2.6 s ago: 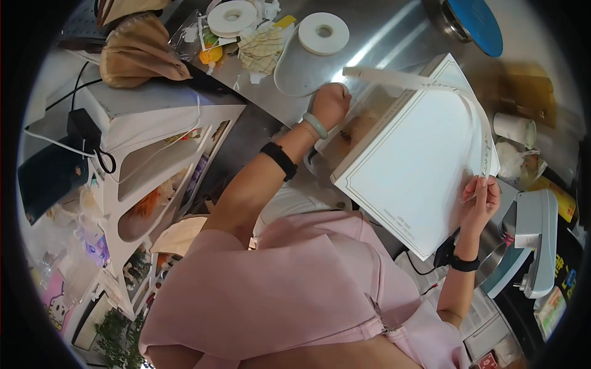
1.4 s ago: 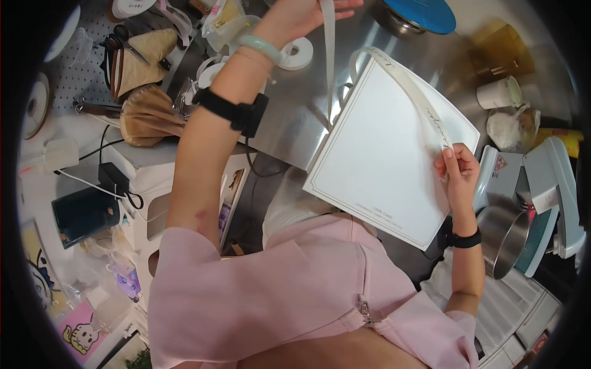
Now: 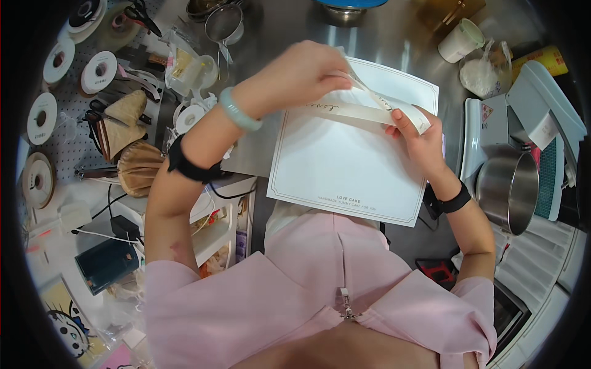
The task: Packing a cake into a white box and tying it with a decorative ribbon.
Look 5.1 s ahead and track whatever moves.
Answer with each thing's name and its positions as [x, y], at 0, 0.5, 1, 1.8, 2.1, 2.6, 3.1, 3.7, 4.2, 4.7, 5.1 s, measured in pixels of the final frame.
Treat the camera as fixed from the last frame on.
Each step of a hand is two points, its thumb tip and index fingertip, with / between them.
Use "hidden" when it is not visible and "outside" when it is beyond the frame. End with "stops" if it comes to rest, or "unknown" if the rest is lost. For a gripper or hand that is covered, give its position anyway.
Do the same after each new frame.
cream ribbon with script lettering: [356, 111] [368, 118] [386, 122] [385, 122] [387, 126] [394, 117] [384, 115] [382, 124] [372, 116] [352, 90] [343, 96]
left hand: [339, 85]/[341, 78] [279, 203]/[297, 175] [368, 126]/[378, 109] [371, 116]/[375, 106] [367, 131]/[368, 116] [380, 109]/[388, 105] [382, 109]/[383, 99] [368, 118]/[375, 112] [374, 88]/[372, 84] [335, 40]/[346, 36] [331, 35]/[325, 29]
right hand: [391, 113]/[388, 119] [393, 123]/[391, 118] [400, 129]/[390, 117] [411, 153]/[407, 127] [412, 154]/[409, 129] [408, 142]/[404, 122] [403, 149]/[397, 124] [404, 157]/[403, 135] [377, 176]/[377, 145] [374, 176]/[364, 138] [377, 181]/[358, 142]

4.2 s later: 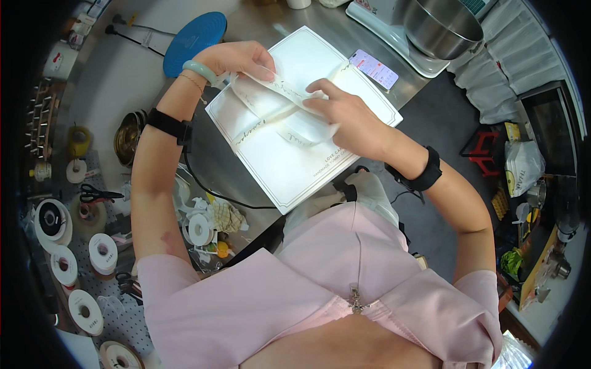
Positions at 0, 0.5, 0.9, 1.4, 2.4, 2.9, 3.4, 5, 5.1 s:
cream ribbon with script lettering: [288, 95] [258, 96] [259, 106] [277, 116] [258, 121] [274, 148] [284, 115] [302, 112] [301, 113]
white ribbon spool: hidden [221, 131] [221, 131] [221, 131] hidden [367, 22] [384, 40] [356, 41] [354, 42]
left hand: [270, 79]/[268, 78] [215, 83]/[218, 73] [211, 83]/[205, 84] [188, 73]/[170, 63] unknown
right hand: [338, 124]/[312, 106] [337, 127]/[300, 113] [343, 127]/[300, 120] [339, 127]/[296, 125] [328, 130]/[291, 125] [282, 139]/[283, 137] [303, 139]/[292, 135] [366, 49]/[358, 43] [362, 49]/[354, 44]

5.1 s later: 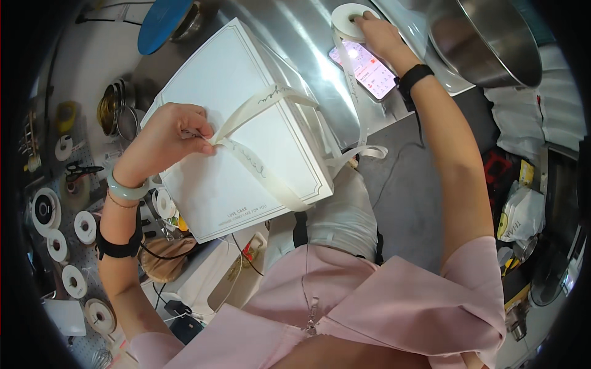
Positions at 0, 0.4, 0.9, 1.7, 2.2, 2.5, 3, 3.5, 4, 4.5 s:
white cake box: [242, 137] [242, 137] [242, 137] [242, 137] [232, 133] [232, 137] [234, 138] [237, 136] [244, 142] [250, 158]
cream ribbon with script lettering: [226, 137] [225, 134] [232, 133] [257, 164] [239, 172] [226, 186] [210, 155] [199, 125] [200, 139] [206, 169]
left hand: [209, 154]/[205, 142] [209, 150]/[202, 141] [218, 127]/[214, 114] [212, 94]/[197, 87] [193, 70]/[189, 67] [184, 74]/[179, 78] [179, 72]/[167, 85] [185, 76]/[172, 88] [181, 83]/[168, 93] [200, 99]/[178, 103]
right hand: [365, 32]/[357, 22] [326, 79]/[324, 68] [247, 167]/[260, 169] [306, 228]/[308, 229] [333, 209]/[336, 209] [335, 204]/[337, 203] [308, 207]/[308, 206] [304, 169]/[302, 163] [305, 164]/[309, 141] [308, 162]/[307, 150]

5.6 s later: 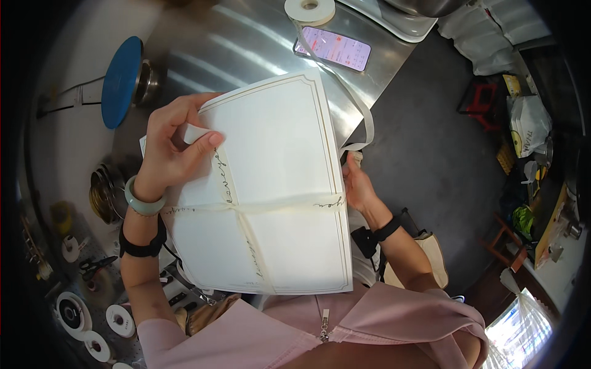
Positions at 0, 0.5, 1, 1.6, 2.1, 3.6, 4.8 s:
white cake box: [259, 189] [246, 212] [253, 213] [244, 208] [225, 202] [193, 160] [193, 160]
cream ribbon with script lettering: [235, 207] [227, 226] [221, 245] [223, 253] [212, 239] [175, 131] [151, 157]
left hand: [221, 134]/[194, 135] [228, 169]/[202, 156] [232, 186]/[201, 170] [221, 192]/[193, 178] [198, 174]/[174, 167] [148, 113]/[147, 115] [135, 161]/[126, 152]
right hand: [349, 154]/[327, 168] [353, 157]/[331, 167] [340, 124]/[340, 119] [256, 97]/[253, 93] [216, 81]/[211, 77] [111, 88]/[116, 75] [179, 145]/[176, 144]

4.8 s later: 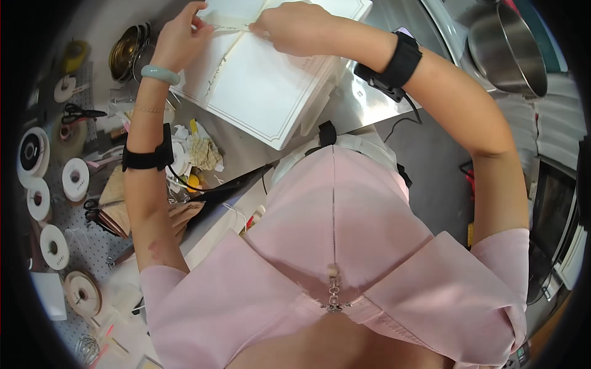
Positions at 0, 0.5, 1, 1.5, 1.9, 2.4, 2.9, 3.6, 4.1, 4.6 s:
cream ribbon with script lettering: [235, 30] [256, 32] [251, 31] [253, 22] [261, 27] [263, 26] [289, 27] [299, 19] [302, 7] [311, 31]
left hand: [214, 25]/[209, 14] [245, 29]/[240, 27] [244, 24]/[235, 23] [241, 15]/[233, 12] [245, 20]/[242, 18] [247, 23]/[246, 10] [271, 29]/[259, 23] [287, 4]/[276, 2] [281, 0]/[279, 0] outside
right hand: [276, 36]/[268, 35] [357, 86]/[358, 81] [334, 99]/[336, 100] [353, 90]/[352, 91] [257, 7]/[258, 2] [282, 32]/[298, 32] [353, 17]/[372, 15] [83, 116]/[81, 112] [100, 202]/[98, 206] [107, 198]/[105, 204]

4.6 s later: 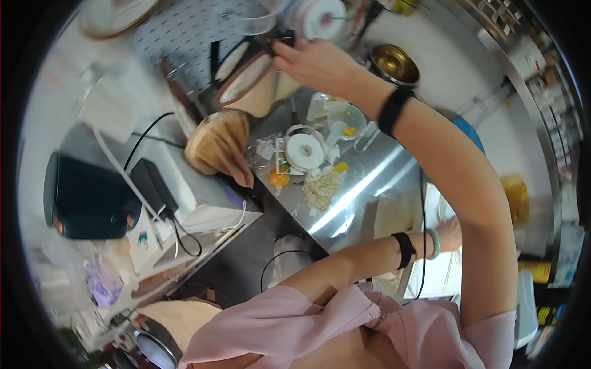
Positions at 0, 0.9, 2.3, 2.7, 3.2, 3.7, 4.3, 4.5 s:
cream ribbon with script lettering: [448, 260] [443, 244] [440, 229] [443, 228] [444, 228] [443, 238] [454, 244] [451, 248]
black-handled scissors: [286, 46] [493, 298] [469, 256] [467, 252] [474, 255] [455, 265] [469, 281] [469, 281]
left hand: [465, 234]/[471, 224] [446, 235]/[450, 225] [434, 225]/[442, 220] [435, 226]/[443, 221] [437, 226]/[444, 221] [443, 230]/[448, 221] [454, 236]/[457, 226] [454, 238]/[456, 226]
right hand: [298, 68]/[289, 60] [491, 292]/[486, 288] [470, 257]/[458, 244] [468, 251]/[455, 241] [477, 254]/[462, 243] [447, 267]/[448, 269] [455, 254]/[456, 255] [450, 263]/[447, 265]

